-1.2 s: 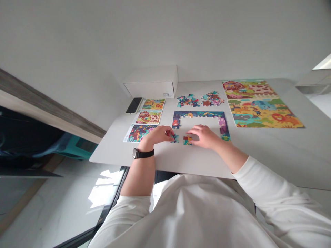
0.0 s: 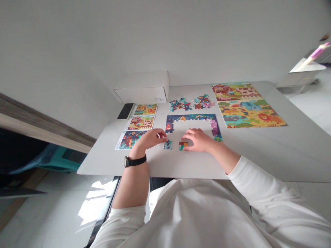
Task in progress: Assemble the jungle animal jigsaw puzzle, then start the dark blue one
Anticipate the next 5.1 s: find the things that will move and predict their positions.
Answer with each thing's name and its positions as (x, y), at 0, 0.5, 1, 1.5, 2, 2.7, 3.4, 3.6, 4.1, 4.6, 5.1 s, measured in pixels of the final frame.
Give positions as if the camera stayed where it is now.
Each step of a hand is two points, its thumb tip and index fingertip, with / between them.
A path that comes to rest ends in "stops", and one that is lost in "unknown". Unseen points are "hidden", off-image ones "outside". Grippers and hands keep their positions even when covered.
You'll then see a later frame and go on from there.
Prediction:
teal multicolored puzzle piece: hidden hidden hidden (173, 106) (170, 105) (166, 108) (167, 108) stops
left hand: (167, 140)/(165, 139) (161, 125)/(161, 124) (161, 124)/(161, 124) (160, 117)/(160, 116) (170, 109)/(167, 105) (164, 112)/(163, 108) (176, 109)/(174, 104) (176, 106)/(176, 103) (167, 106)/(167, 108) (173, 105)/(172, 99) (173, 101)/(172, 100)
right hand: (184, 149)/(182, 141) (187, 135)/(186, 133) (215, 100)/(215, 103) (217, 100)/(219, 100) (216, 106)/(215, 106) (216, 107)/(213, 106) stops

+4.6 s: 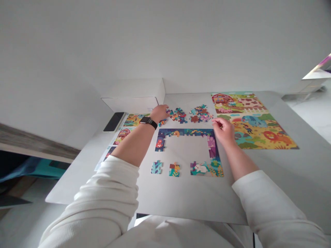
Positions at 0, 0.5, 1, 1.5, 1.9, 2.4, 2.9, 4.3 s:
teal and purple puzzle piece: (170, 113) (169, 110) (173, 130) (183, 152) (184, 145) (185, 148) (186, 156) (186, 166)
left hand: (168, 116)/(168, 108) (168, 112)/(167, 111) (171, 131)/(169, 132) (185, 154)/(182, 154) (183, 146)/(179, 143) (182, 148)/(178, 147) (185, 155)/(180, 152) (175, 173)/(177, 162)
right hand: (215, 123)/(211, 123) (214, 123)/(211, 123) (214, 119)/(211, 117) (184, 150)/(183, 141) (185, 148)/(187, 139) (187, 146)/(187, 141) (185, 154)/(187, 150) (186, 164)/(188, 161)

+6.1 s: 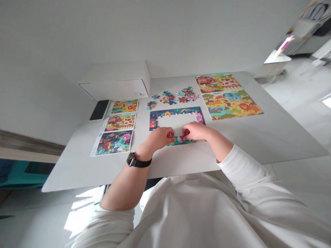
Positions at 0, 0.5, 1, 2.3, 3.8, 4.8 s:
left hand: (173, 139)/(173, 138) (173, 139)/(173, 137) (158, 124)/(158, 123) (153, 140)/(150, 138) (148, 101)/(148, 97) unknown
right hand: (185, 141)/(184, 138) (183, 140)/(184, 137) (186, 122)/(187, 123) (185, 125)/(186, 126) (185, 125)/(184, 127) (184, 125)/(184, 128)

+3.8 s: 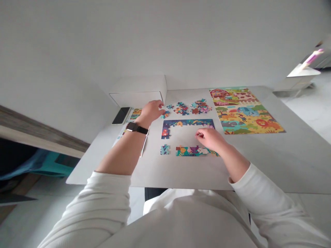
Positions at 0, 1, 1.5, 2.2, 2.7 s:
blue patterned puzzle piece: (170, 107) (172, 107) (172, 107) (172, 106) (177, 120)
right hand: (196, 137)/(195, 138) (196, 137)/(195, 139) (195, 137)/(194, 139) (195, 137)/(195, 140) (196, 131)/(194, 128)

